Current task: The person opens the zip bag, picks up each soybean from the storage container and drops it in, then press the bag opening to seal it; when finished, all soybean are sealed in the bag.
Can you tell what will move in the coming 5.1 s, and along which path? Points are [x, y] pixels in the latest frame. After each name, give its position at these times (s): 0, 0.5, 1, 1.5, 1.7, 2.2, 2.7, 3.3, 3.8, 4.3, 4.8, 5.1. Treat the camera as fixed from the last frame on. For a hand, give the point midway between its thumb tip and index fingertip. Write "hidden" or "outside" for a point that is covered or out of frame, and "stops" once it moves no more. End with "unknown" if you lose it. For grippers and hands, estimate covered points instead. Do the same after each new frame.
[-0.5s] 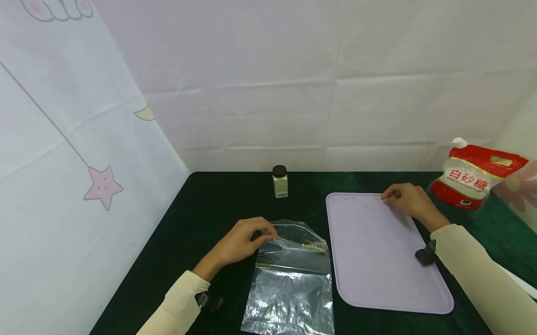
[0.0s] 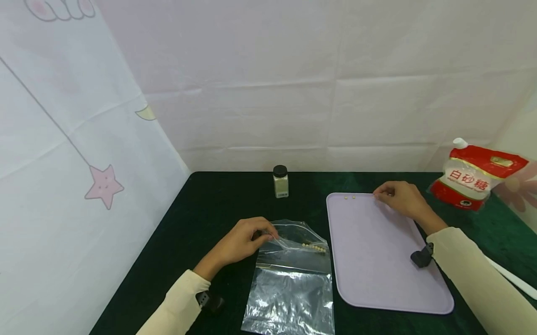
small yellow soybean: [374, 195] [322, 215] [307, 225] hidden hidden hidden hidden hidden hidden hidden hidden hidden
small yellow soybean: hidden hidden hidden hidden hidden [382, 197] [378, 198] [378, 199] [370, 197] [321, 215] [309, 222] hidden
right hand: [368, 196] [319, 215] [306, 225] [349, 194] [368, 188] [377, 197] [374, 199] [373, 199] [364, 199] [317, 215] [306, 220] [332, 203]

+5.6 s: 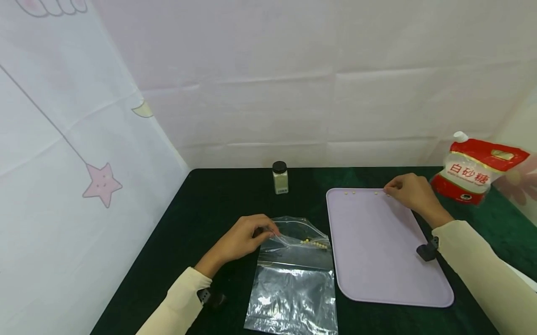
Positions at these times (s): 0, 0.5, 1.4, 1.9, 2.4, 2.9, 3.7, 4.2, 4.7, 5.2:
small yellow soybean: hidden [386, 195] [336, 188] [301, 219] hidden hidden hidden hidden hidden hidden
right hand: [378, 190] [383, 195] [332, 190] [298, 217] [325, 199] [374, 192] [382, 195] [388, 196] stops

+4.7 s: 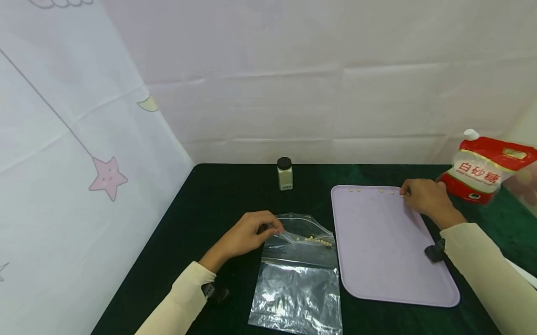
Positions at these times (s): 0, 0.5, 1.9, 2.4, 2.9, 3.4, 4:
small yellow soybean: [401, 195] [400, 197] [308, 223] hidden hidden hidden hidden
small yellow soybean: [393, 193] [393, 193] [393, 193] [393, 193] [393, 193] [392, 194] [327, 205]
right hand: [396, 197] [394, 198] [307, 214] [341, 191] [383, 189] [384, 193] [324, 207]

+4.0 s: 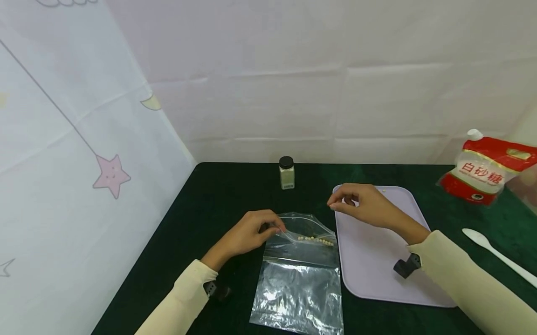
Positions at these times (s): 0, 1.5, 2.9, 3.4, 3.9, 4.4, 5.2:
small yellow soybean: [383, 191] [383, 189] [317, 208] hidden hidden hidden hidden
right hand: [325, 206] [377, 189] [314, 209] [313, 205] [350, 186] [356, 189] [353, 191]

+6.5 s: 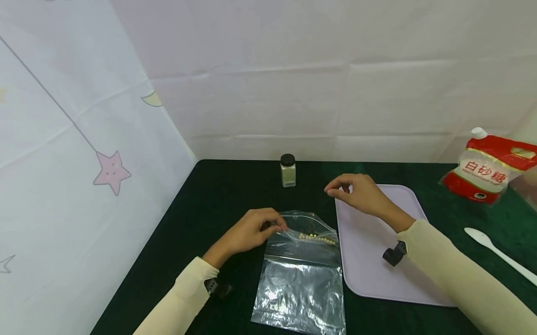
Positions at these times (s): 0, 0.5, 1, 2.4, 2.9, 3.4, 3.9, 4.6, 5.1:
left hand: [277, 229] [276, 229] [276, 229] [277, 229] [276, 214] [267, 212] [267, 216] stops
right hand: [321, 192] [348, 185] [348, 189] [317, 238] [320, 223] [328, 221] [328, 222] [283, 218] [272, 219]

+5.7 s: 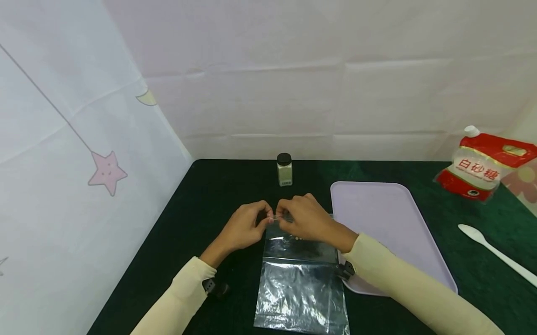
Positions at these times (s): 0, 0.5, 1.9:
right hand: [272, 219] [285, 220] [325, 221]

